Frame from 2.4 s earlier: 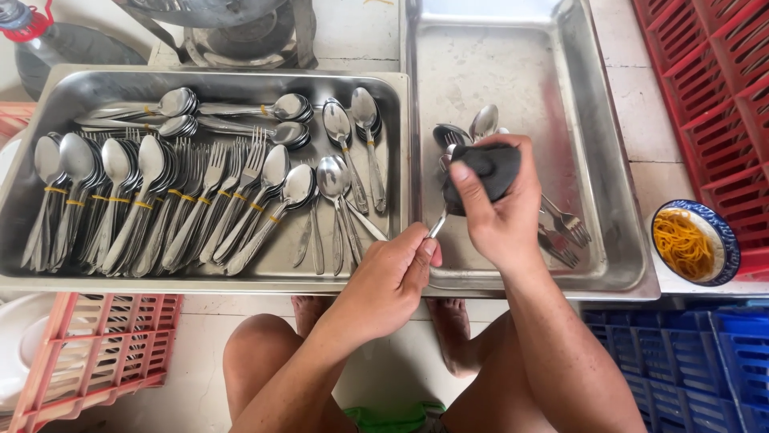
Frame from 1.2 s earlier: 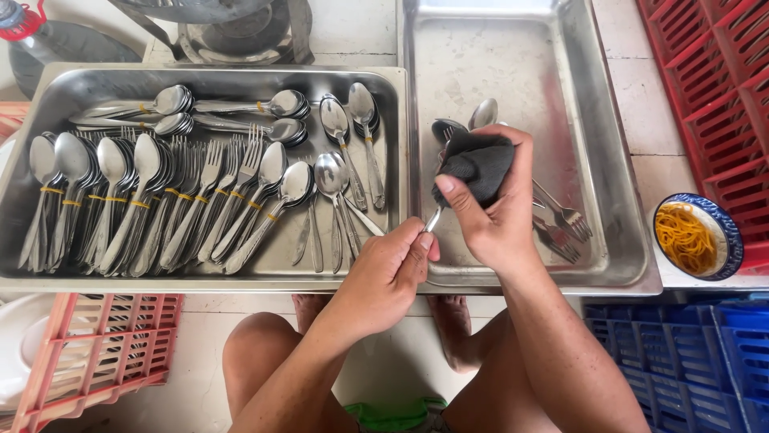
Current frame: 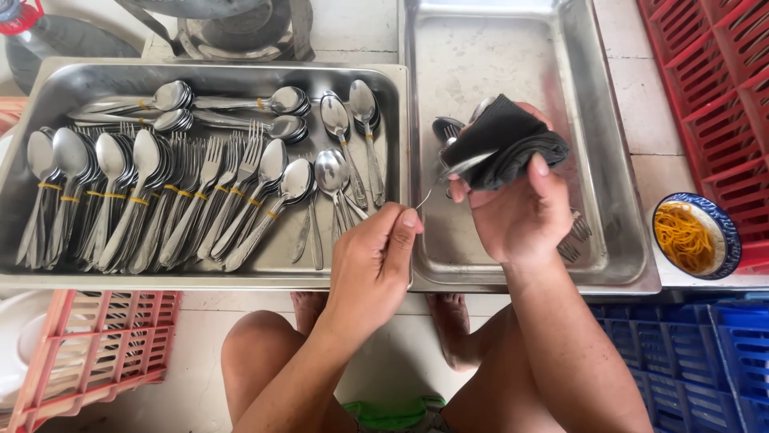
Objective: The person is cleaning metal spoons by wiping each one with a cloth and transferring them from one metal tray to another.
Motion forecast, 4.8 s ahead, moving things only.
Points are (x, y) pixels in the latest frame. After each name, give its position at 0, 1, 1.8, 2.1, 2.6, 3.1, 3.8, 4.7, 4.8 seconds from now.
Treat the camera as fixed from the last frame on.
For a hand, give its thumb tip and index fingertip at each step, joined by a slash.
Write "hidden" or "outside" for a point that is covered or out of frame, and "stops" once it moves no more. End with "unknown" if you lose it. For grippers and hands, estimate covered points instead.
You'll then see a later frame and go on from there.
dark gray cloth: (505, 147) (478, 166) (473, 165) (482, 169) (457, 169) (462, 184) (429, 221) (461, 179) (460, 181)
metal spoon: (424, 201) (431, 209) (432, 207) (437, 209) (415, 210) (416, 212) (399, 232) (432, 214) (426, 214)
left hand: (407, 214)/(422, 238) (412, 221)/(416, 240) (411, 223)/(414, 238) (406, 222)/(410, 236) (399, 223)/(402, 236) (389, 224)/(392, 241) (383, 230)/(381, 249) (426, 222)/(433, 240) (419, 221)/(428, 239)
right hand: (542, 158)/(523, 108) (451, 168)/(474, 131) (473, 142)/(466, 137) (463, 142)/(463, 153) (423, 199)/(460, 125) (442, 171)/(444, 161) (393, 221)/(426, 219) (478, 150)/(461, 162) (448, 164)/(452, 163)

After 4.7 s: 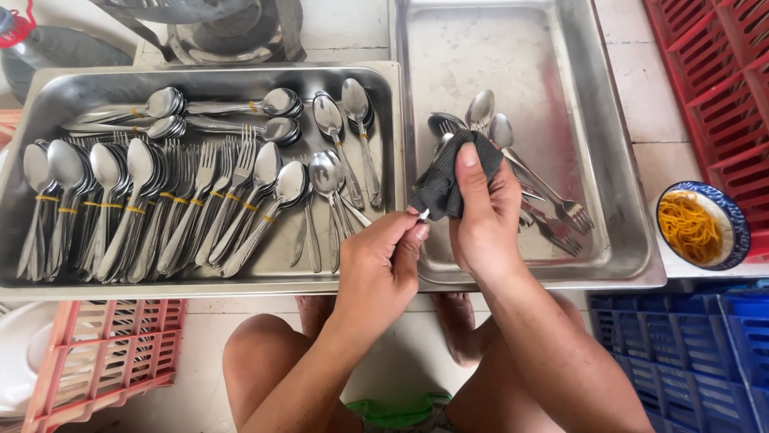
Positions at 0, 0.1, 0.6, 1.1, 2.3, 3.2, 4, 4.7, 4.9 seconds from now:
dark gray cloth: (452, 178) (451, 180) (467, 178) (467, 180) (465, 178) (435, 203) (417, 217) (397, 238) (393, 243)
metal spoon: (424, 214) (418, 215) (424, 215) (423, 219) (419, 220) (416, 200) (412, 198) (379, 206) (371, 202)
left hand: (419, 222)/(427, 240) (412, 222)/(421, 240) (412, 228)/(417, 239) (409, 229)/(412, 246) (407, 230)/(411, 249) (396, 221)/(406, 242) (375, 212)/(378, 186) (375, 211)/(372, 203) (368, 207)/(368, 199)
right hand: (468, 148)/(452, 160) (438, 164)/(443, 162) (476, 141)/(450, 177) (447, 157)/(452, 172) (437, 166)/(460, 150) (424, 186)/(414, 177) (389, 222)/(393, 204) (372, 241)/(376, 234) (362, 240)/(365, 236)

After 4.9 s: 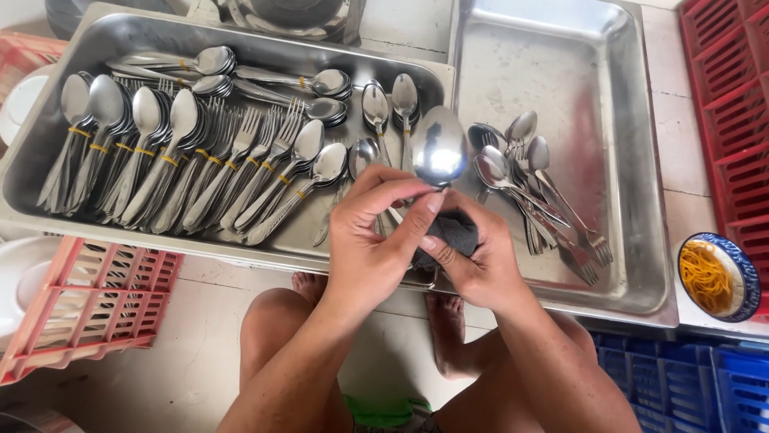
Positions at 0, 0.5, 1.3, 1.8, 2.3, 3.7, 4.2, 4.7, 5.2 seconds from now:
dark gray cloth: (448, 237) (431, 249) (506, 193) (528, 182) (505, 192) (501, 202) (503, 200) (511, 195) (527, 203)
metal spoon: (437, 192) (363, 173) (471, 218) (475, 225) (452, 220) (455, 224) (457, 227) (460, 224) (449, 214)
left hand: (438, 196)/(440, 188) (368, 171)/(377, 183) (466, 224)/(464, 225) (469, 236)/(465, 243) (439, 228)/(438, 238) (444, 231)/(440, 239) (448, 240)/(449, 248) (449, 238)/(450, 246) (444, 215)/(441, 218)
right hand: (418, 229)/(420, 225) (399, 260)/(409, 246) (568, 170)/(508, 153) (511, 178)/(526, 152) (482, 200)/(504, 169) (473, 200)/(495, 169) (471, 201)/(504, 168) (484, 196)/(512, 162) (550, 211)/(536, 164)

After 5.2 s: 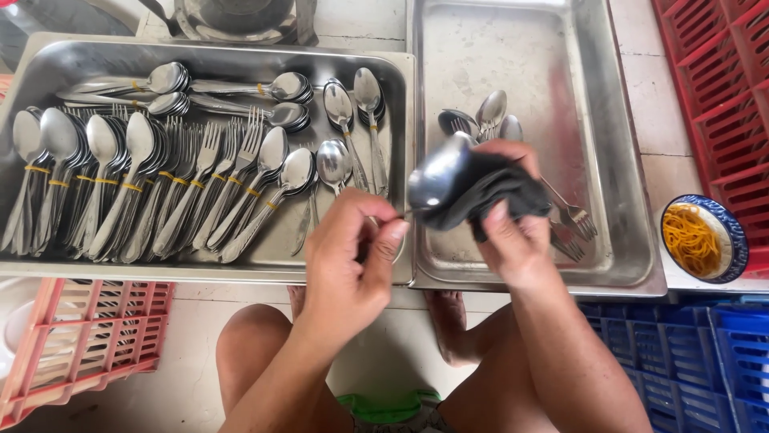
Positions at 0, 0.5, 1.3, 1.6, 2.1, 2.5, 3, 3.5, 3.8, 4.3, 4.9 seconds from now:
dark gray cloth: (487, 192) (467, 194) (486, 192) (498, 194) (490, 191) (478, 190) (458, 199) (465, 197) (475, 200) (443, 206) (529, 169)
metal spoon: (405, 214) (422, 222) (428, 227) (434, 235) (428, 227) (421, 228) (415, 225) (420, 227) (425, 227) (413, 205) (341, 181)
left hand: (400, 216)/(397, 220) (412, 221)/(405, 234) (419, 230)/(408, 246) (424, 235)/(412, 249) (417, 229)/(409, 243) (417, 226)/(409, 241) (409, 223)/(399, 236) (410, 227)/(402, 243) (411, 229)/(403, 243) (407, 230)/(408, 228) (337, 200)/(333, 193)
right hand: (508, 199)/(493, 150) (445, 193)/(466, 160) (470, 176)/(482, 135) (510, 168)/(480, 143) (469, 173)/(472, 147) (425, 215)/(480, 139) (456, 196)/(458, 152) (436, 204)/(473, 146) (473, 179)/(476, 141) (418, 208)/(458, 153) (526, 175)/(553, 151)

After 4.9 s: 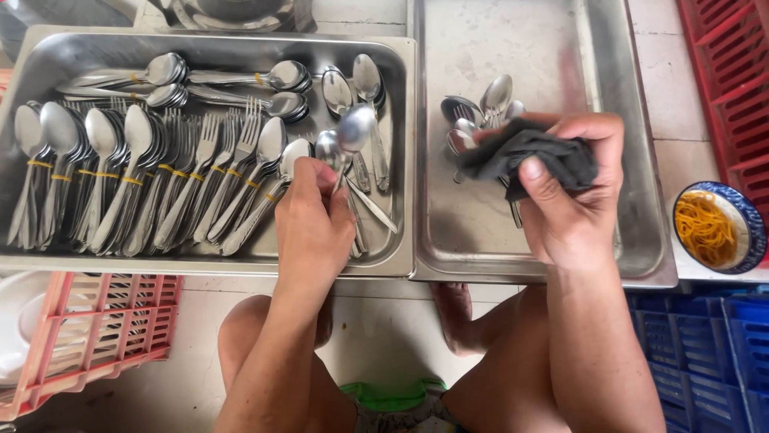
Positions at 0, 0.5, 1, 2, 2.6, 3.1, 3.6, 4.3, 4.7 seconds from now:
dark gray cloth: (531, 158) (479, 196) (467, 175) (648, 125) (645, 129) (623, 126) (621, 126) (492, 137) (489, 117)
metal spoon: (340, 172) (346, 189) (347, 182) stops
metal spoon: hidden hidden hidden (506, 166) (506, 166) (503, 178) (486, 151) (434, 153) (430, 154)
left hand: (335, 192)/(331, 185) (358, 205)/(339, 205) (373, 210)/(339, 198) (497, 192)/(508, 203) (514, 194)/(515, 200) (511, 199)/(510, 206) (478, 175)/(485, 178) (404, 207)/(424, 191) (414, 207)/(442, 198)
right hand: (528, 164)/(556, 138) (528, 234)/(472, 218) (542, 265)/(476, 151) (654, 131)/(657, 122) (650, 133)/(654, 118) (632, 130)/(633, 115) (621, 130)/(666, 103) (497, 127)/(507, 133) (472, 129)/(495, 110)

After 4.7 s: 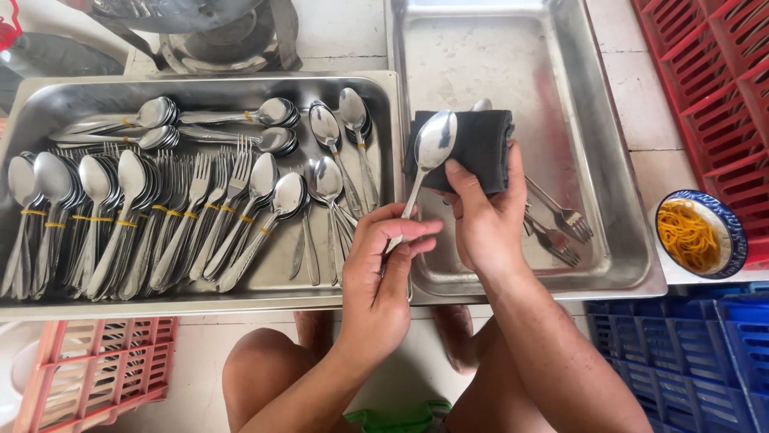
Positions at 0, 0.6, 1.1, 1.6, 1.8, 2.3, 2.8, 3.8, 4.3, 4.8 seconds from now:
dark gray cloth: (469, 149) (459, 165) (472, 181) (465, 178) (452, 176) (460, 178) (460, 176) (507, 162) (465, 170) (464, 176)
metal spoon: (415, 190) (438, 212) (431, 208) (433, 215) (429, 225) (426, 228) (429, 222) (435, 215) (433, 222) (434, 223)
left hand: (403, 242)/(429, 232) (424, 256)/(435, 229) (421, 253)/(439, 241) (425, 258)/(444, 245) (419, 266)/(429, 241) (402, 282)/(424, 240) (402, 285)/(428, 244) (413, 278)/(429, 250) (410, 278)/(429, 250) (413, 277)/(435, 256)
right hand: (454, 161)/(474, 142) (469, 180)/(480, 126) (533, 186)/(455, 112) (477, 212)/(452, 174) (450, 197)/(438, 151) (441, 188)/(455, 157) (446, 173)/(448, 171) (516, 184)/(496, 123) (446, 184)/(460, 163) (450, 175)/(448, 197)

